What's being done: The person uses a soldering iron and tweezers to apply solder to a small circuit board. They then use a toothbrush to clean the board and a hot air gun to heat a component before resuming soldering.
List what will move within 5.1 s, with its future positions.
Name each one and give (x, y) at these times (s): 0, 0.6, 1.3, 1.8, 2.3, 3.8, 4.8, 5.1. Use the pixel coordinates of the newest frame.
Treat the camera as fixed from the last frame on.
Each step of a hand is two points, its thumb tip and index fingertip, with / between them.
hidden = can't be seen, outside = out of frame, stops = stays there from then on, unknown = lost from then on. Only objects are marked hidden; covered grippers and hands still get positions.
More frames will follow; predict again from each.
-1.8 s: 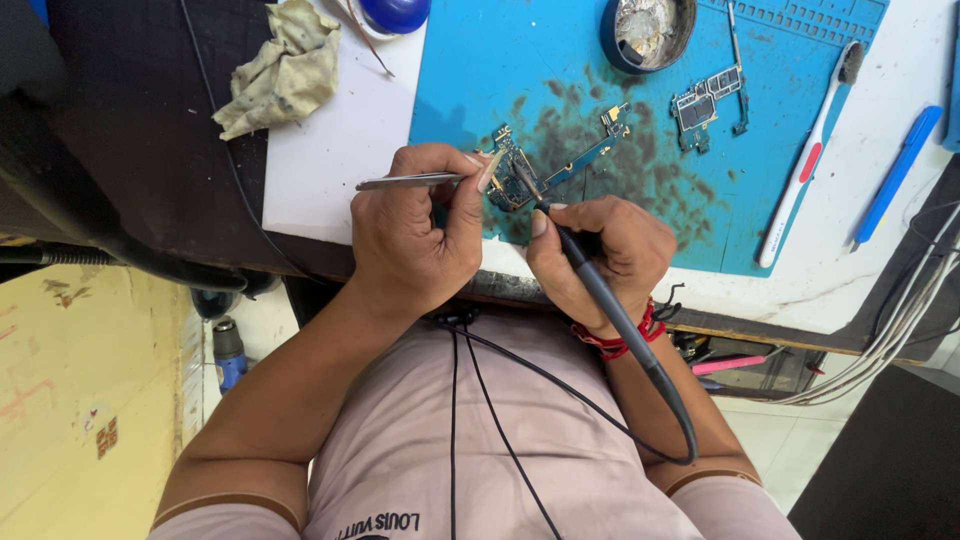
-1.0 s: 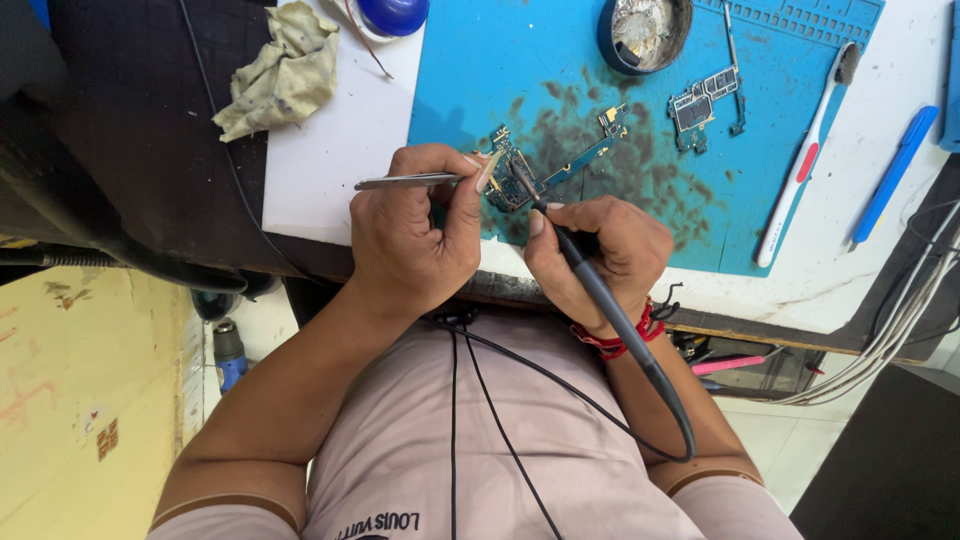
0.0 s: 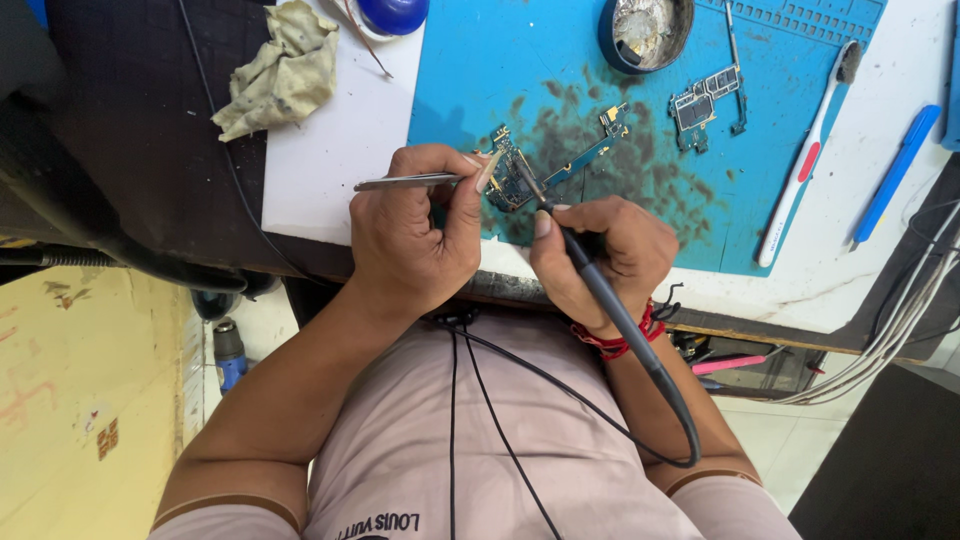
black soldering iron: (594, 280) (603, 279) (666, 274) hidden hidden hidden hidden hidden
metal tweezers: (425, 180) (416, 173) (401, 158) (332, 340) (422, 294) (769, 143) (385, 149) (416, 169)
white and red toothbrush: (810, 156) (810, 156) (810, 156) (810, 156) (810, 156) (868, 173) (612, 214) (590, 225)
left hand: (480, 171)/(463, 166) (478, 167)/(458, 163) (472, 168)/(453, 158) (387, 331)/(354, 330) (488, 302)/(477, 288) (519, 207)/(490, 128) (453, 170)/(438, 151) (474, 166)/(455, 152)
right hand: (544, 216)/(570, 221) (559, 213)/(582, 218) (610, 195)/(646, 197) unknown

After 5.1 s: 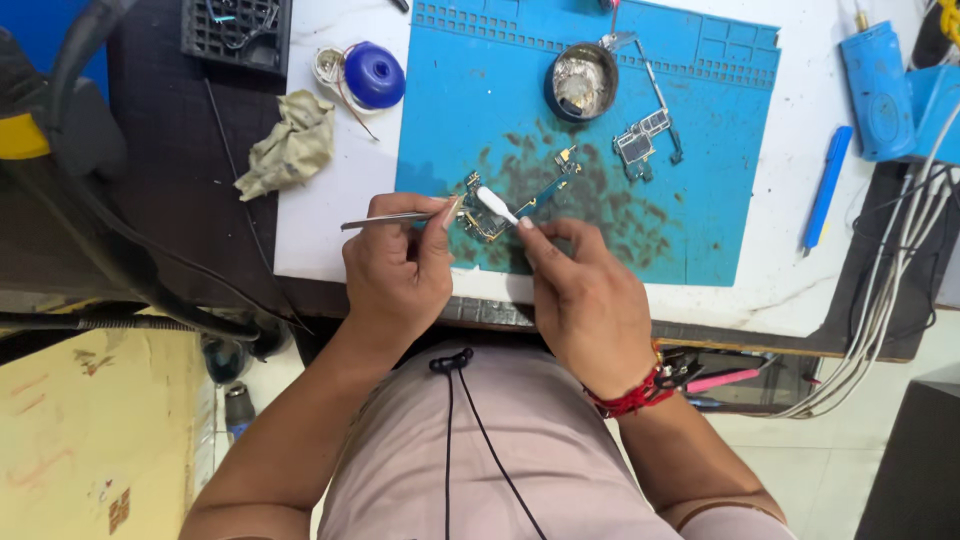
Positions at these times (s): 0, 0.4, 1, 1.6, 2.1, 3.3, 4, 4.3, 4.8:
metal tweezers: (405, 218) (402, 216) (408, 221) (407, 222) (406, 219) (399, 202) (516, 120) (516, 120) (575, 87)
white and red toothbrush: (558, 249) (541, 236) (535, 235) (537, 240) (531, 230) (618, 229) (634, 227) (640, 236) (656, 153)
small L-shaped circuit board: (489, 214) (489, 214) (489, 214) (489, 214) (489, 214) (489, 214) (509, 203) stops
left hand: (448, 206)/(431, 195) (450, 205)/(432, 198) (455, 211)/(438, 204) (453, 210)/(434, 205) (450, 211)/(434, 205) (450, 199)/(433, 176) (516, 234)/(473, 149) (501, 235)/(493, 152) (507, 241)/(499, 150)
right hand: (543, 269)/(521, 221) (544, 271)/(519, 213) (547, 279)/(518, 218) (546, 268)/(514, 213) (545, 276)/(515, 212) (614, 231)/(604, 194) (589, 207)/(592, 190) (572, 208)/(578, 184) (597, 127)/(621, 99)

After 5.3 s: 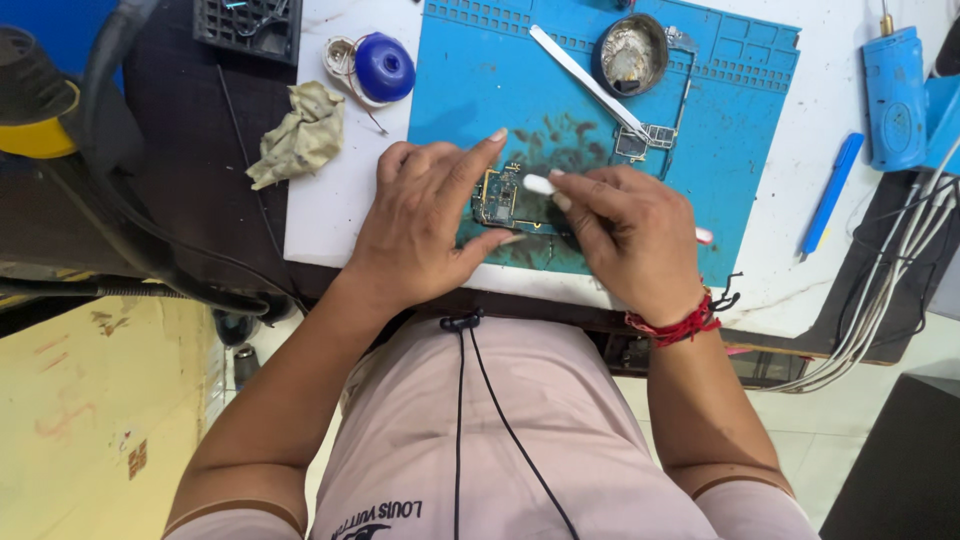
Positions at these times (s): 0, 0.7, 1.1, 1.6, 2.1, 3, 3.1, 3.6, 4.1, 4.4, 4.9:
white and red toothbrush: (618, 210) (602, 205) (582, 202) (582, 203) (583, 223) (581, 199) (601, 214) (587, 209) (589, 208) (597, 215) (586, 216)
left hand: (505, 239)/(496, 136) (503, 234)/(494, 169) (506, 237)/(500, 174) (503, 236)/(497, 170) (497, 236)/(499, 168) stops
right hand: (564, 202)/(555, 183) (524, 203)/(522, 192) (529, 207)/(526, 193) (521, 202)/(522, 189) (510, 215)/(509, 204) (527, 199)/(526, 188) (530, 204)/(528, 193) (526, 203)/(528, 192) (531, 202)/(534, 191) (530, 202)/(529, 191) (522, 201)/(524, 190)

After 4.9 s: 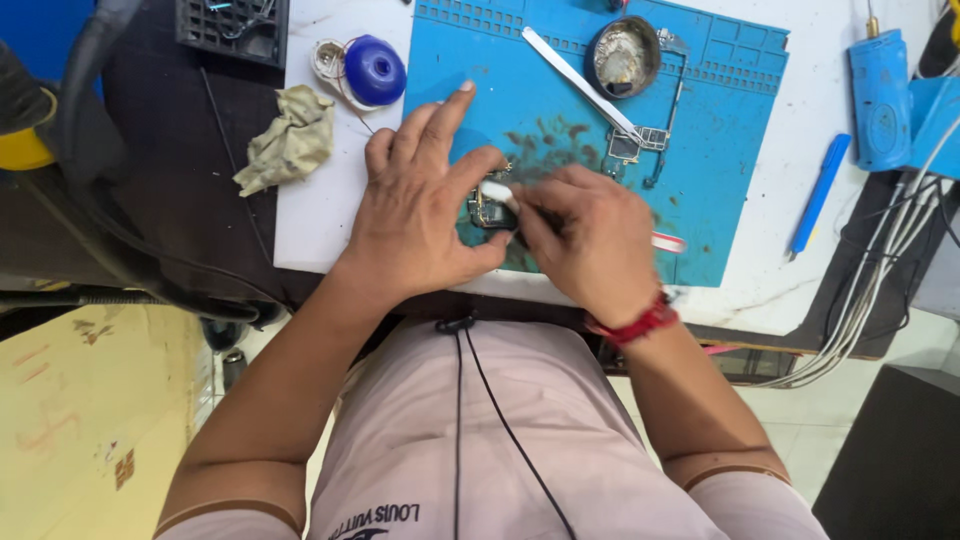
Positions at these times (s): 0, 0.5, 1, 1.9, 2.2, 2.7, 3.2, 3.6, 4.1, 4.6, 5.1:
white and red toothbrush: (582, 219) (573, 216) (576, 215) (594, 215) (575, 209) (582, 212) (585, 223) (585, 220) (577, 210) (641, 238) (690, 178)
right hand: (519, 205)/(520, 194) (519, 204)/(519, 195) (520, 202)/(522, 191) (522, 200)/(526, 194) (520, 204)/(523, 196) (523, 202)/(527, 196) (518, 204)/(519, 197) (523, 199)/(528, 195) (524, 199)/(523, 190) (591, 212)/(596, 205) (665, 159)/(675, 140)

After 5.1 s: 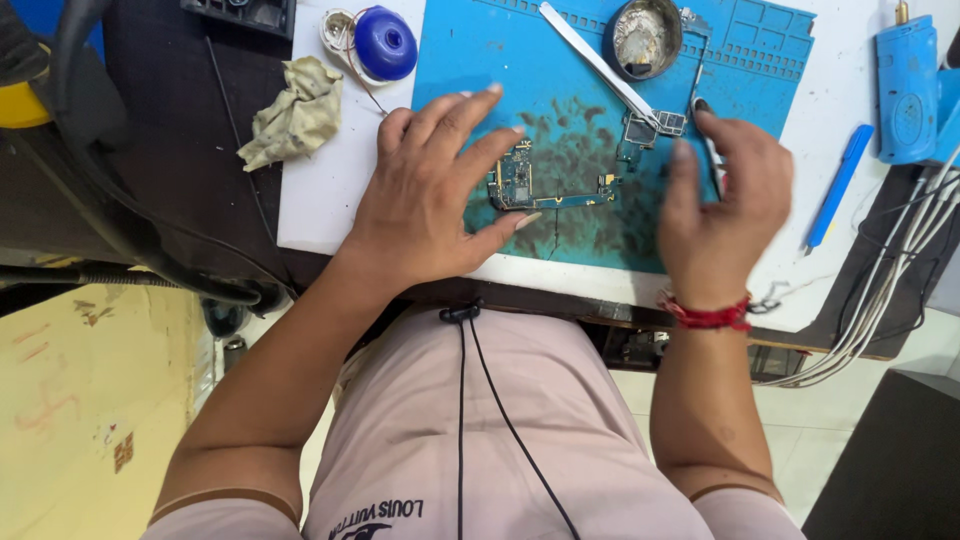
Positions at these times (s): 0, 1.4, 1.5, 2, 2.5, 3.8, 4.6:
metal tweezers: (600, 66) (678, 188) (679, 195) (695, 140) (670, 168) (665, 186) (657, 183)
metal shield frame with long arm: (653, 129) (653, 129) (653, 129) (641, 105) (651, 105) stops
left hand: (518, 221)/(513, 135) (529, 226)/(500, 146) (527, 229)/(500, 145) (508, 219)/(494, 145) (509, 217)/(509, 173) (15, 237)/(139, 237) (46, 221)/(130, 196)
right hand: (688, 152)/(701, 133) (649, 168)/(671, 160) (642, 159)/(657, 141) (655, 142)/(667, 116) (615, 157)/(633, 140) (662, 171)/(655, 131) (648, 168)/(641, 139)

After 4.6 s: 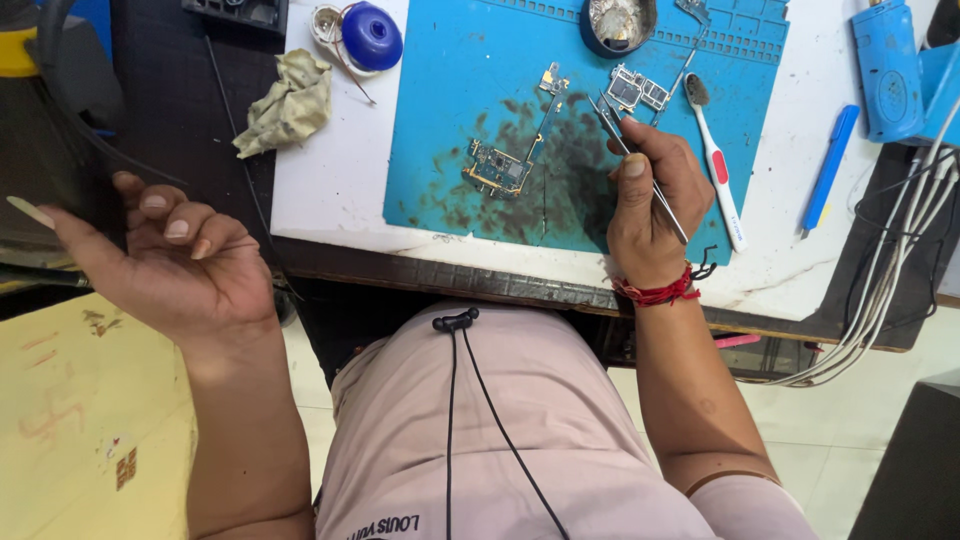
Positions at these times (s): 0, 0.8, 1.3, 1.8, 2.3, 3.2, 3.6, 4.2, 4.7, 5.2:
metal tweezers: (642, 168) (644, 166) (646, 165) (647, 171) (605, 209) (583, 215) stops
black and yellow hot air gun: (15, 50) (19, 158) (259, 205) (361, 215) (413, 102) (400, 113) stops
left hand: (54, 230)/(133, 204) outside/(67, 198) (1, 492)/(76, 339) (442, 203)/(409, 205) outside/(404, 58) (351, 15)/(366, 70) (356, 15)/(369, 68) stops
right hand: (634, 154)/(627, 127) (641, 150)/(634, 117) (644, 148)/(637, 116) (641, 155)/(633, 127) (575, 195)/(588, 176) (546, 208)/(550, 190) (545, 206)/(549, 189) unknown

